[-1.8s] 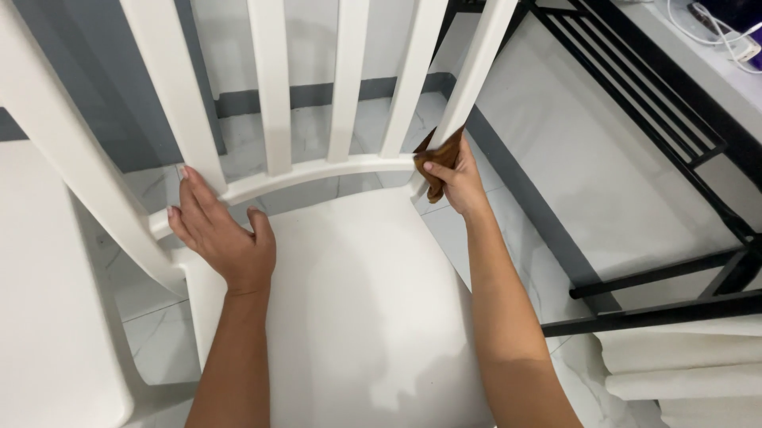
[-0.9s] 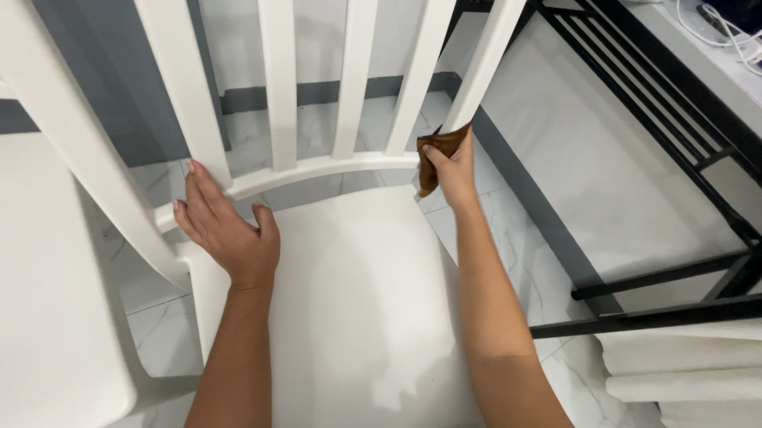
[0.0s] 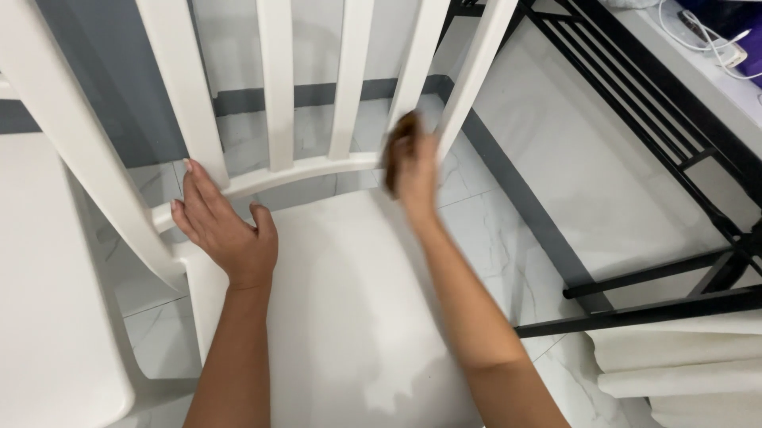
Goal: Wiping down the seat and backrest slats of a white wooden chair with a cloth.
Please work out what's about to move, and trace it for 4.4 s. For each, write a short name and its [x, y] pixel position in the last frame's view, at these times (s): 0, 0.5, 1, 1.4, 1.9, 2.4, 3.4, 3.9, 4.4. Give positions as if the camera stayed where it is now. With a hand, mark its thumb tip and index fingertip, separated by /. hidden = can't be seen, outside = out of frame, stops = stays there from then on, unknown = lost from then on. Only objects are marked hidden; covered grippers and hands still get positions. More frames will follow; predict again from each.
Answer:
brown cleaning cloth: [401, 151] [428, 143] [403, 155] [397, 164] [395, 167] [395, 165] outside outside [384, 97]
right hand: [416, 139]/[421, 124] [431, 132]/[437, 122] [396, 183]/[421, 115] [392, 192]/[420, 128] [391, 182]/[411, 134] [380, 194]/[397, 148] outside outside [377, 120]/[390, 82]

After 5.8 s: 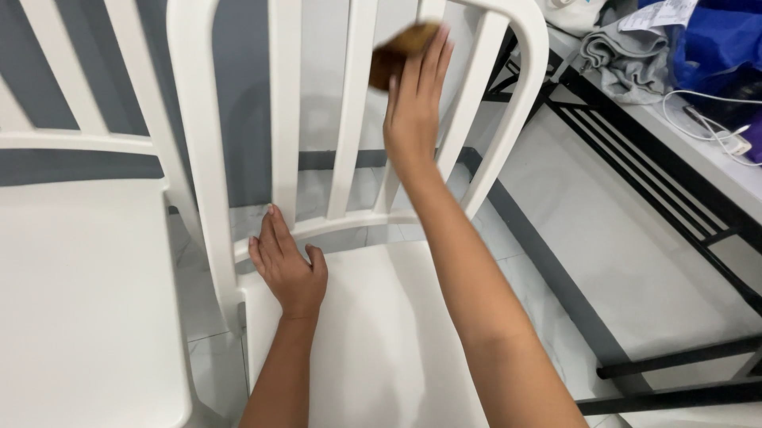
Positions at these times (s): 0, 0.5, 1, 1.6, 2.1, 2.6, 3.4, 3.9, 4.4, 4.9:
brown cleaning cloth: [401, 53] outside outside outside [334, 94] [329, 189] [332, 146] [328, 167] [262, 211] [260, 27]
left hand: [301, 249]/[273, 212] [302, 249]/[272, 212] [302, 250]/[274, 213] [302, 249]/[273, 210] [304, 248]/[273, 208] [304, 250]/[273, 208] [302, 258]/[272, 211] [287, 255]/[257, 224] [265, 262]/[193, 241] [265, 267]/[198, 244]
right hand: [399, 78]/[415, 43] outside unknown

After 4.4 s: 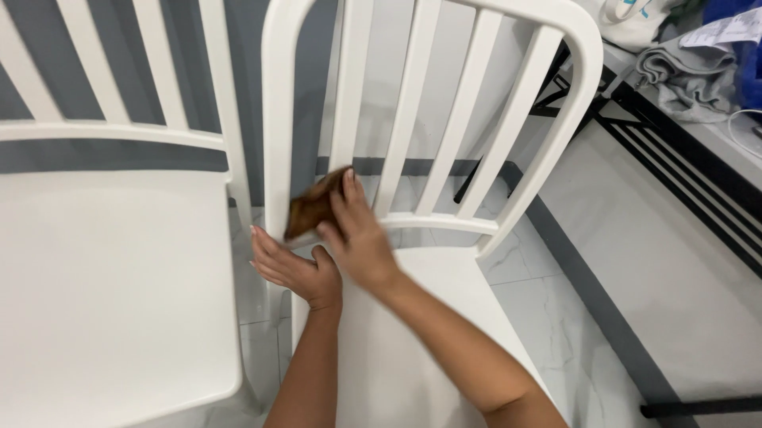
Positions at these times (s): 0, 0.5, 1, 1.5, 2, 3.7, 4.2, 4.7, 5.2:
brown cleaning cloth: [317, 203] [333, 38] [317, 137] [328, 144] [326, 152] outside [265, 190] [275, 229] [289, 235]
left hand: [313, 253]/[253, 227] [312, 257]/[257, 230] [311, 256]/[259, 229] [311, 261]/[257, 228] [310, 262]/[257, 227] [305, 263]/[258, 232] [306, 263]/[263, 237] [277, 257]/[260, 239] [261, 262]/[243, 238]
right hand: [330, 218]/[335, 191] [337, 58]/[373, 10] [321, 150]/[338, 109] [319, 155]/[341, 117] [319, 166]/[339, 127] outside [254, 219]/[227, 171] [279, 245]/[282, 215] [287, 255]/[283, 218]

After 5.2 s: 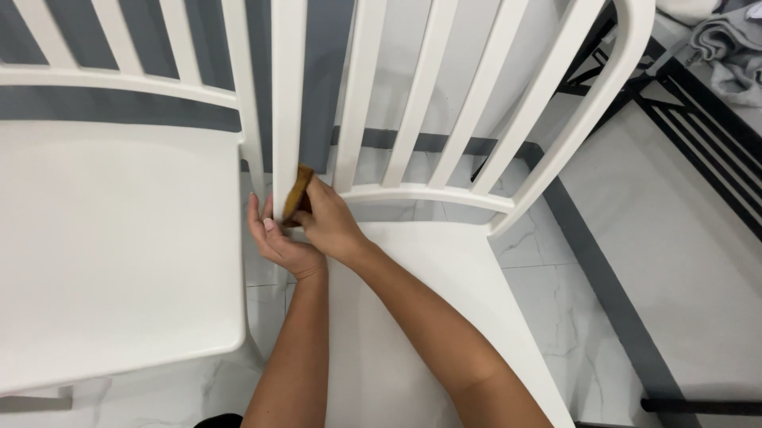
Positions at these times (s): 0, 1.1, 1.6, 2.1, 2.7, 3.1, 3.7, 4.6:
brown cleaning cloth: [298, 196] [385, 285] [392, 258] [453, 233] [386, 234] [324, 230] [359, 256] [415, 288]
left hand: [268, 220]/[251, 195] [284, 216]/[274, 193] [286, 213]/[268, 196] [291, 192]/[272, 180] [297, 179]/[298, 183] stops
right hand: [295, 216]/[292, 178] [373, 315]/[386, 264] [369, 276]/[374, 243] [440, 229]/[450, 213] [376, 247]/[380, 213] [297, 240]/[307, 204] [360, 271]/[365, 247] [399, 313]/[404, 270]

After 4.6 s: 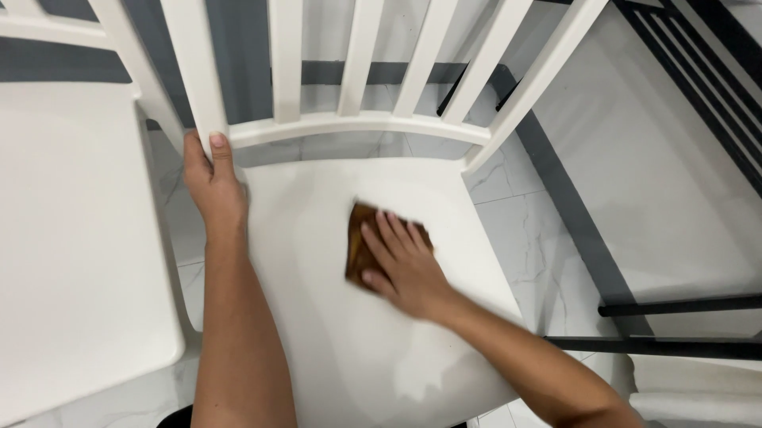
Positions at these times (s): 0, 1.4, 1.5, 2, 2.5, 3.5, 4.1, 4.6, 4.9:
brown cleaning cloth: [379, 246] [313, 210] [381, 175] [338, 323] [456, 267] [485, 274] [361, 264] [440, 177] [453, 218]
left hand: [210, 135]/[219, 138] [218, 144]/[225, 144] [215, 140]/[224, 141] [213, 134]/[224, 140] [211, 130]/[219, 140] [207, 131]/[207, 109] [207, 133]/[213, 153] [212, 138]/[216, 155] [211, 137]/[220, 148]
right hand: [363, 276]/[364, 228] [294, 235]/[288, 193] [359, 185]/[364, 153] [331, 366]/[318, 309] [433, 284]/[456, 249] [474, 288]/[489, 250] [347, 299]/[336, 254] [421, 184]/[431, 154] [443, 235]/[457, 201]

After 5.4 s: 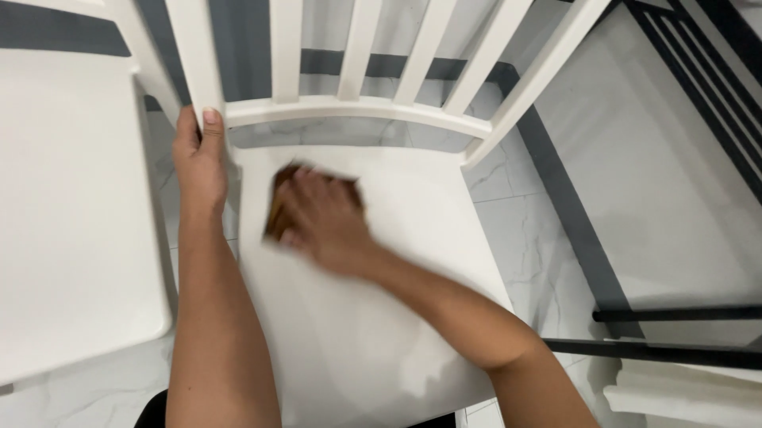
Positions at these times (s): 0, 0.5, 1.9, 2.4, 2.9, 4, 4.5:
brown cleaning cloth: [304, 204] [358, 158] [395, 155] [386, 163] [295, 214] [269, 167] [414, 157]
right hand: [288, 237]/[288, 188] [325, 174]/[337, 138] [375, 158]/[386, 134] [365, 171]/[377, 145] [310, 216]/[311, 190] [225, 184]/[238, 137] [380, 151]/[401, 132]

